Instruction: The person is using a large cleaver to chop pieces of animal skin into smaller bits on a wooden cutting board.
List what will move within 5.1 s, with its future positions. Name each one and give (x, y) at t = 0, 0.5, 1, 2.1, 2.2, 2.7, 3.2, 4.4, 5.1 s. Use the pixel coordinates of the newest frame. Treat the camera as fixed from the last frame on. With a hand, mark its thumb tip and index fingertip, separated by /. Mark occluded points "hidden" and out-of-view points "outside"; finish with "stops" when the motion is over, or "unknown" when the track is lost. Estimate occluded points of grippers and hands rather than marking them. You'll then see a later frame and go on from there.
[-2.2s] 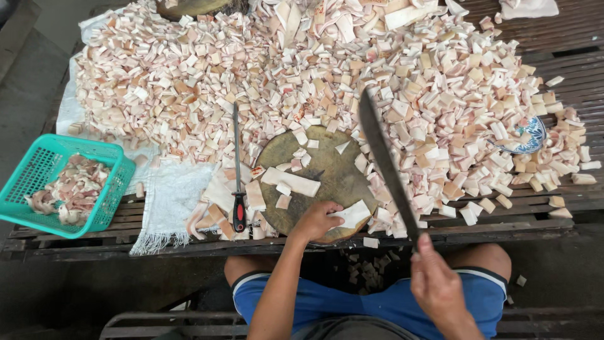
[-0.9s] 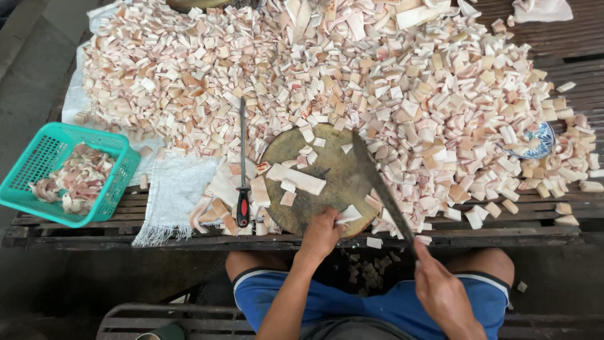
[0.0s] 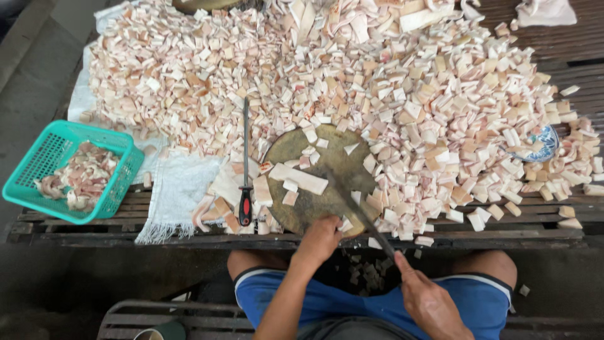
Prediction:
large cleaver: (363, 217) (376, 206) (383, 194) (370, 211) (383, 196) (416, 175) (400, 182) (395, 187) (354, 212)
long pale skin strip: (299, 178) (299, 180) (303, 185) (297, 211) (325, 204) (344, 229) stops
left hand: (338, 231)/(336, 224) (283, 186)/(288, 165) (291, 182)/(289, 171) (292, 211)/(289, 199) (311, 212)/(310, 201) (329, 238)/(327, 228) (333, 233)/(332, 224) (340, 230)/(338, 228) (340, 224)/(338, 223)
right hand: (404, 287)/(398, 251) (419, 275)/(412, 247) (416, 254)/(416, 225) (406, 269)/(403, 240) (414, 262)/(413, 232) (435, 264)/(446, 242) (431, 261)/(437, 233) (414, 268)/(417, 243) (397, 274)/(391, 242)

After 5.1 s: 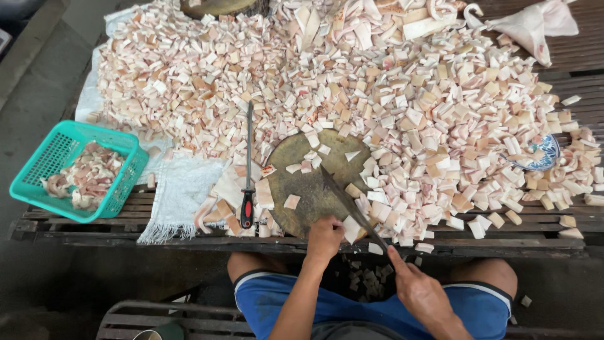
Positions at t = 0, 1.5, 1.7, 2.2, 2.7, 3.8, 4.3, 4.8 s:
large cleaver: (357, 212) (350, 174) (358, 175) (371, 183) (395, 195) (382, 208) (367, 216) (357, 214)
curved pink skin strip: (202, 215) (202, 215) (215, 208) (230, 189) (350, 212) (346, 218) (342, 225) (341, 223)
left hand: (343, 224)/(341, 223) (224, 209)/(203, 204) (226, 215)/(217, 215) (237, 194)/(228, 188) (335, 227)/(328, 213) (334, 238)/(329, 225) (333, 237)/(330, 224) (335, 233)/(332, 221)
right hand: (399, 275)/(393, 243) (376, 223)/(375, 200) (380, 222)/(381, 200) (394, 243)/(399, 217) (424, 266)/(429, 239) (419, 277)/(414, 244) (414, 276)/(407, 247) (402, 279)/(395, 247)

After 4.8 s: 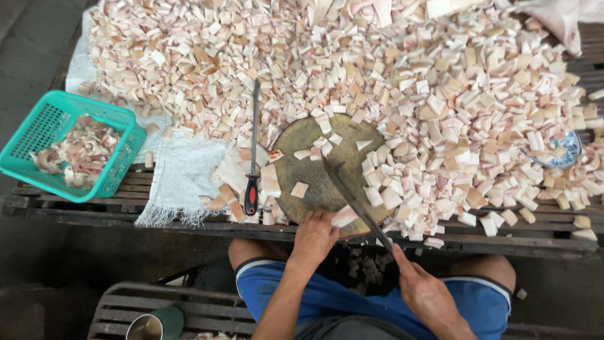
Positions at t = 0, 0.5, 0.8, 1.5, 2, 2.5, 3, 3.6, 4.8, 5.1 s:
large cleaver: (361, 208) (355, 207) (401, 175) (351, 236) (369, 202) (389, 201) (371, 209) (364, 209) (380, 200) (383, 188)
tan and white skin strip: (232, 201) (232, 201) (232, 201) (232, 201) (228, 200) (359, 218) (359, 220) (351, 220) hidden hidden
left hand: (336, 227)/(333, 214) (341, 225)/(335, 212) (338, 229)/(330, 214) (258, 216)/(249, 209) (230, 202)/(229, 204) (340, 227)/(345, 214) (341, 240)/(339, 222) (347, 232)/(342, 217) (268, 226)/(266, 211) (275, 225)/(269, 218)
right hand: (404, 276)/(399, 244) (398, 276)/(393, 242) (423, 268)/(433, 244) (404, 289)/(396, 265) (403, 259)/(402, 233) (416, 272)/(422, 244) (411, 277)/(409, 246) (405, 276)/(400, 244) (418, 264)/(414, 240) (417, 254)/(417, 227)

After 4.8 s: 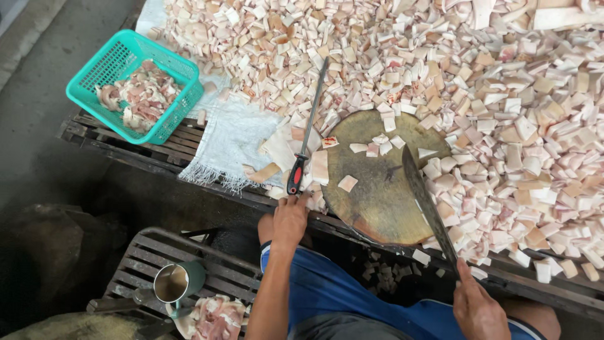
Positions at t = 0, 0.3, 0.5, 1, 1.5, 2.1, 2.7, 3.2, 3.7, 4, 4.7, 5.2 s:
large cleaver: (430, 212) (440, 202) (459, 206) (456, 208) (415, 217) (412, 212) (409, 216) (422, 204) (415, 207) (404, 210) (481, 179) (535, 194)
small pale skin strip: (312, 198) (315, 201) (321, 191) (399, 216) (383, 223) (384, 220) (376, 227) hidden hidden hidden hidden hidden
left hand: (307, 209)/(307, 195) (317, 211)/(313, 203) (331, 199)/(327, 193) (387, 231)/(393, 217) (376, 238)/(375, 219) (375, 231)/(372, 226) (348, 225)/(344, 221) (285, 196)/(268, 177) (282, 189)/(279, 181) (295, 198)/(282, 185) (285, 200)/(280, 191) (283, 199)/(278, 188)
right hand: (457, 288)/(461, 263) (462, 279)/(471, 251) (470, 289)/(481, 261) (468, 298)/(485, 273) (449, 298)/(453, 264) (442, 294)/(448, 262) (439, 304)/(445, 276) (446, 281)/(449, 255) (438, 283)/(442, 262) (428, 283)/(435, 254) (488, 246)/(499, 221) (513, 261)/(537, 239)

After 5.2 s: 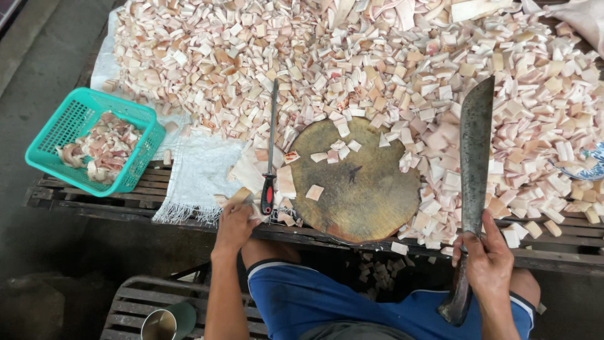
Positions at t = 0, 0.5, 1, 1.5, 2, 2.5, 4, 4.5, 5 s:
large cleaver: (474, 170) (449, 188) (423, 192) (396, 208) (380, 205) (377, 207) (416, 190) (411, 206) (411, 203)
thick white skin strip: (259, 213) (314, 210) (375, 220) (367, 228) (365, 227) (362, 228) hidden hidden hidden
thin ragged skin strip: hidden hidden hidden hidden hidden hidden (248, 186) (375, 209) (350, 200)
left hand: (257, 222)/(250, 213) (311, 211)/(311, 197) (363, 239)/(365, 215) (357, 243)/(357, 227) (355, 247)/(354, 233) (360, 245)/(356, 235) (262, 196)/(252, 184) (353, 226)/(364, 212) (342, 198)/(343, 200)
right hand: (469, 235)/(486, 210) (452, 266)/(466, 237) (450, 279)/(461, 252) (436, 284)/(436, 254) (425, 283)/(422, 258) (420, 283)/(419, 251) (446, 267)/(448, 236) (438, 281)/(444, 251) (442, 289)/(449, 258)

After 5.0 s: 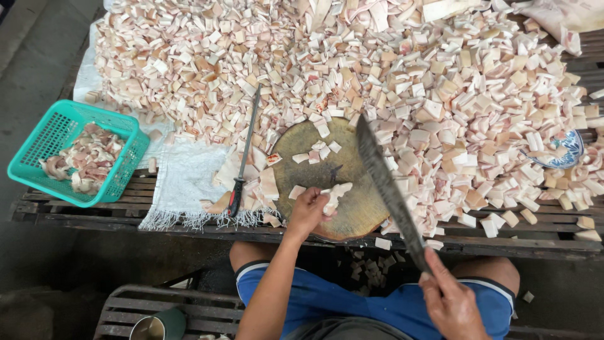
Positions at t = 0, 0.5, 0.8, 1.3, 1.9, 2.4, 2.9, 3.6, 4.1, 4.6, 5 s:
large cleaver: (393, 196) (392, 209) (416, 187) (357, 209) (354, 218) (382, 193) (364, 219) (394, 193) (408, 176) (381, 195) (369, 212)
thin ragged skin strip: (335, 196) (331, 200) (362, 219) (345, 221) (340, 225) (347, 218) (343, 221) hidden hidden hidden hidden
rectangular pinkish skin piece: (269, 183) (269, 183) (269, 183) (269, 183) (269, 183) (269, 183) (269, 183) (331, 187) (355, 219) (352, 221) (344, 226)
left hand: (327, 195)/(328, 197) (331, 200)/(333, 193) (345, 230)/(346, 223) (324, 242)/(333, 228) (334, 231)/(333, 224) (348, 230)/(339, 227) (321, 217)/(317, 213) (325, 202)/(322, 193) (339, 238)/(344, 224) (335, 235)/(341, 223) (312, 226)/(313, 216)
right hand: (425, 279)/(430, 247) (422, 277)/(425, 247) (440, 271)/(449, 242) (408, 279)/(401, 247) (404, 281)/(397, 250) (409, 279)/(410, 253) (409, 293)/(407, 268) (421, 264)/(424, 236) (421, 269)/(431, 246) (412, 279)/(413, 253) (412, 286)/(409, 260)

